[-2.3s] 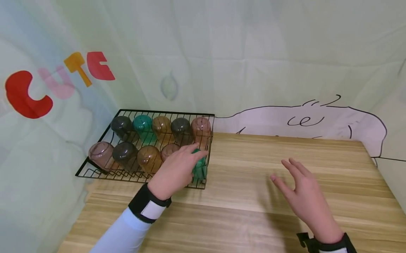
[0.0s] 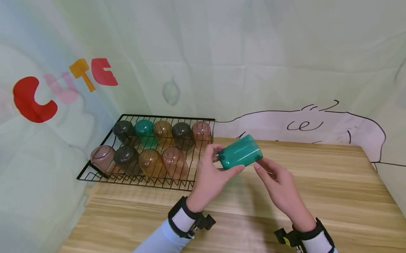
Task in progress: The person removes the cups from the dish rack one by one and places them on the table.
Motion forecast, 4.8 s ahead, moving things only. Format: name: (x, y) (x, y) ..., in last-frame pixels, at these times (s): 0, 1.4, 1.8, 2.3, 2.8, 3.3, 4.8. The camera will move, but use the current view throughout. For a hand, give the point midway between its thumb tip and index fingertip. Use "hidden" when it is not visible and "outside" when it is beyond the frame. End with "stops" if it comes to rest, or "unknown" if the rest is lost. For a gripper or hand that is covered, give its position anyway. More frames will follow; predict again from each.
teal translucent cup: (240, 153) (245, 160) (246, 160) (248, 157) (285, 141) (321, 136) (333, 149)
left hand: (225, 156) (235, 168) (235, 168) (234, 165) (214, 148) (201, 146) (200, 154)
right hand: (249, 160) (249, 151) (247, 150) (249, 148) (286, 135) (322, 132) (334, 144)

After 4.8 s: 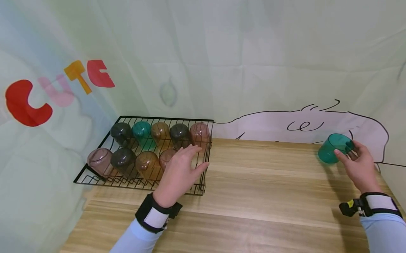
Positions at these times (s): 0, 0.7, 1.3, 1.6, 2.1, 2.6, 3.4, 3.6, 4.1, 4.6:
pink translucent cup: (167, 160) (167, 160) (167, 160) (167, 160) (171, 176) (173, 176) (171, 156) (170, 154) (184, 154) (207, 157)
left hand: (198, 156) (175, 143) (171, 156) (172, 158) (173, 159) (170, 158) (168, 144) (170, 141) (183, 144) (202, 147)
right hand: (335, 144) (338, 134) (274, 148) (257, 159) (248, 166) (247, 168) (252, 162) (253, 160) (254, 159) (249, 157)

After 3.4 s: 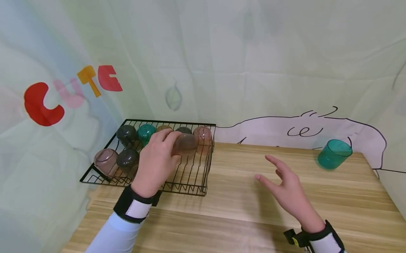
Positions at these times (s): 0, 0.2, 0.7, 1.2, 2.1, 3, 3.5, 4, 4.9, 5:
pink translucent cup: (183, 144) (184, 141) (197, 140) (215, 146) (232, 153) (240, 159) (243, 164) (244, 165) (255, 160) (260, 157)
left hand: (173, 145) (174, 142) (187, 145) (205, 148) (223, 158) (232, 166) (235, 172) (236, 173) (229, 166) (225, 162)
right hand: (253, 164) (254, 162) (255, 161) (250, 159) (242, 155) (245, 153) (242, 155) (242, 155) (253, 153) (257, 151)

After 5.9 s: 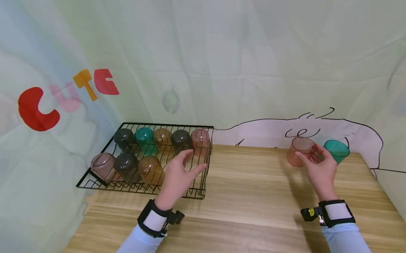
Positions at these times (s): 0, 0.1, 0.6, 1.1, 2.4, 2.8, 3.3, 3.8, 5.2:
amber translucent cup: (151, 171) (151, 171) (151, 171) (151, 171) (151, 171) (151, 171) (157, 174) (156, 173) (206, 154)
left hand: (192, 156) (192, 157) (191, 158) (192, 159) (159, 160) (157, 162) (153, 166) (151, 164) (194, 154)
right hand: (298, 147) (300, 147) (302, 147) (302, 149) (271, 155) (244, 175) (238, 180) (237, 180) (244, 166)

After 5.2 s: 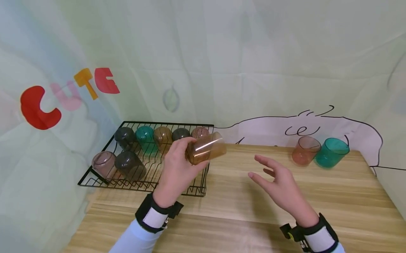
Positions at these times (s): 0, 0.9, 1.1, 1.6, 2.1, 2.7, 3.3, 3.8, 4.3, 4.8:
amber translucent cup: (206, 148) (228, 151) (229, 151) (232, 154) (235, 157) (236, 160) (238, 162) (239, 162) (246, 156) (267, 150)
left hand: (195, 152) (215, 155) (217, 155) (223, 160) (226, 164) (228, 167) (230, 170) (229, 170) (224, 163) (211, 157)
right hand: (244, 163) (236, 157) (238, 156) (240, 153) (241, 151) (239, 152) (238, 154) (238, 155) (246, 150) (263, 146)

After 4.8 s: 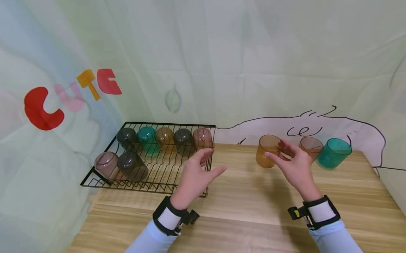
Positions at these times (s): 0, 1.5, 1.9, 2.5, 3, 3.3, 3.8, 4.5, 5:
amber translucent cup: (268, 151) (282, 151) stops
dark gray translucent cup: (133, 167) (133, 167) (133, 167) (133, 167) (133, 167) (143, 170) (145, 169) (162, 141) (191, 138)
left hand: (213, 158) (197, 155) (169, 149) (145, 152) (144, 159) (137, 160) (135, 160) (150, 144) (179, 141)
right hand: (265, 146) (279, 148) (280, 151) (258, 158) (242, 174) (242, 172) (244, 172) (245, 166) (247, 161)

